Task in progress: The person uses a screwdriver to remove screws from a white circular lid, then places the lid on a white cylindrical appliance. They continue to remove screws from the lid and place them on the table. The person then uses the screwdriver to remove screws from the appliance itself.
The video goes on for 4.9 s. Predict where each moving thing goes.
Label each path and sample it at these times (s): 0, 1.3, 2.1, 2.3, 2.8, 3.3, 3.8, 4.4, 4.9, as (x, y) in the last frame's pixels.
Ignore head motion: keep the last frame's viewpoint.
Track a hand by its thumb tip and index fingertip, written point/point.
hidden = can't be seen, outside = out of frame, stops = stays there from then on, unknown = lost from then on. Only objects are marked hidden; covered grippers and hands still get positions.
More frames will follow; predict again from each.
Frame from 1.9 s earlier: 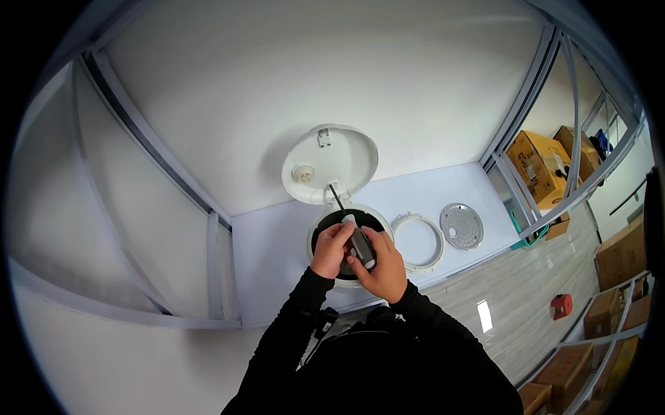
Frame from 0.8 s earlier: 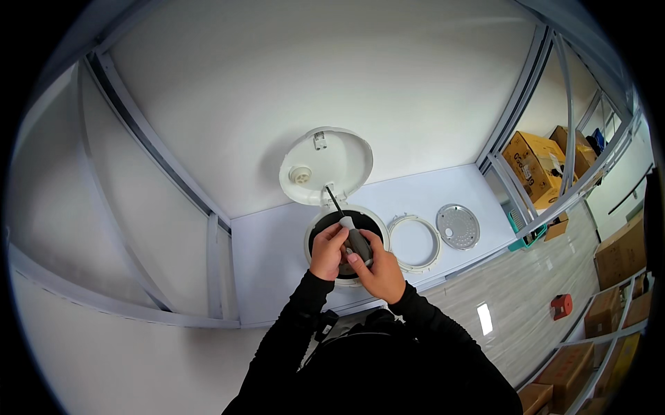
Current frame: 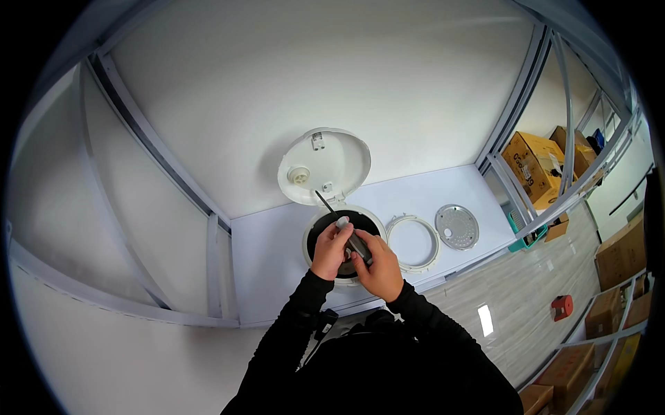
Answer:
grey-handled screwdriver: (346, 228) (353, 224) (352, 224) (352, 223) (350, 225) (350, 226) (361, 250) (396, 263) (436, 249)
left hand: (348, 224)/(351, 222) (356, 224)/(355, 218) (355, 224)/(353, 216) (351, 225)/(353, 217) (346, 224)/(351, 214) (348, 225)/(350, 215) (309, 213)/(322, 211) (330, 232)/(332, 220) (364, 243)/(362, 228)
right hand: (355, 254)/(359, 231) (359, 250)/(368, 230) (359, 250)/(366, 228) (358, 252)/(361, 229) (353, 256)/(363, 230) (356, 252)/(363, 230) (377, 264)/(376, 247) (413, 273)/(411, 257) (452, 265)/(451, 248)

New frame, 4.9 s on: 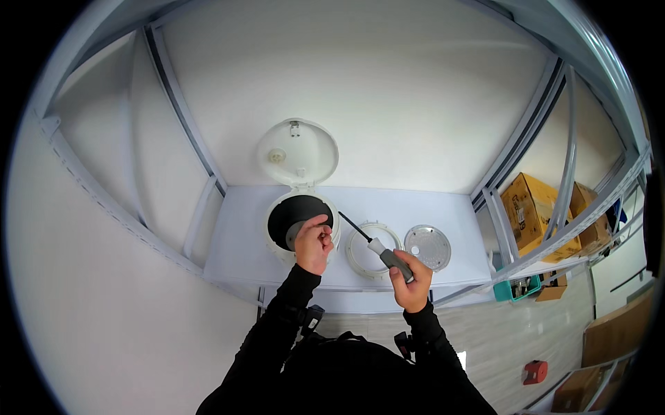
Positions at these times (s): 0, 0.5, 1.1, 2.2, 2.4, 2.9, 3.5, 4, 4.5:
grey-handled screwdriver: (379, 249) (357, 242) (337, 202) (314, 180) stops
left hand: (320, 228)/(323, 215) (317, 229)/(317, 211) (316, 196)/(326, 201) (312, 176)/(320, 185) (312, 175)/(319, 184) (313, 175)/(317, 183) (310, 175)/(321, 179) (311, 171)/(319, 178) (315, 170)/(323, 175)
right hand: (392, 269)/(395, 252) (371, 259)/(374, 243) (337, 226)/(350, 210) (307, 199)/(318, 182) (306, 198)/(317, 181) (309, 205)/(314, 179) (308, 203)/(314, 181) (302, 198)/(319, 178) (301, 200)/(317, 178)

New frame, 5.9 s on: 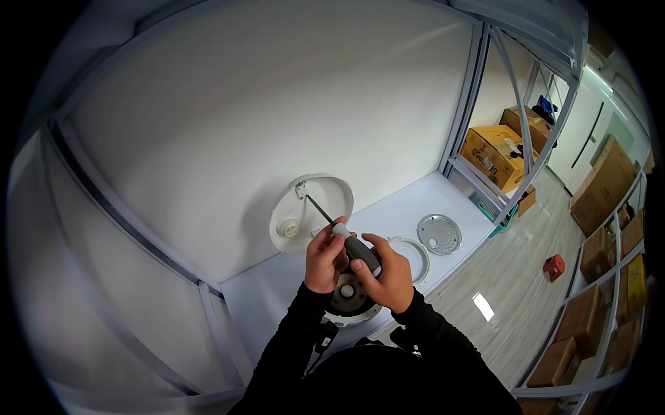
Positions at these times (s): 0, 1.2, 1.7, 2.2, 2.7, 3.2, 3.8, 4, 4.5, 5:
grey-handled screwdriver: (345, 236) (345, 235) (350, 234) (352, 231) (357, 232) (363, 236) (375, 235) (376, 236) (379, 233) (381, 252)
left hand: (338, 231)/(342, 217) (338, 228)/(342, 221) (338, 227)/(344, 222) (337, 226)/(345, 220) (342, 229)/(343, 227) (314, 222)/(324, 222) (300, 196)/(313, 201) (298, 195)/(309, 198) (303, 203)/(311, 205) (344, 250)/(353, 256)
right hand: (352, 266)/(363, 239) (354, 266)/(363, 240) (362, 256)/(369, 234) (364, 255)/(369, 237) (370, 257)/(371, 242) (376, 261)/(381, 245) (389, 262)/(396, 245) (390, 263)/(397, 245) (392, 261)/(400, 244) (398, 271)/(402, 254)

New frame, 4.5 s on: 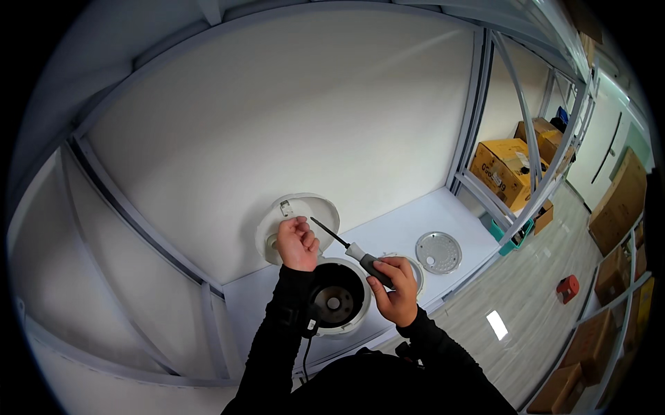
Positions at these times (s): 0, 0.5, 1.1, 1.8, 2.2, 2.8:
grey-handled screwdriver: (356, 252) (356, 270) (363, 315) (343, 282) (323, 260) (315, 253)
left hand: (293, 219)/(300, 221) (329, 265)/(337, 271) (344, 305)/(358, 306) (346, 284)/(343, 280) (321, 260)/(318, 249) (315, 254)/(316, 243)
right hand: (368, 280)/(376, 264) (373, 290)/(376, 274) (385, 325)/(380, 309) (363, 309)/(359, 285) (335, 293)/(335, 266) (323, 285)/(326, 260)

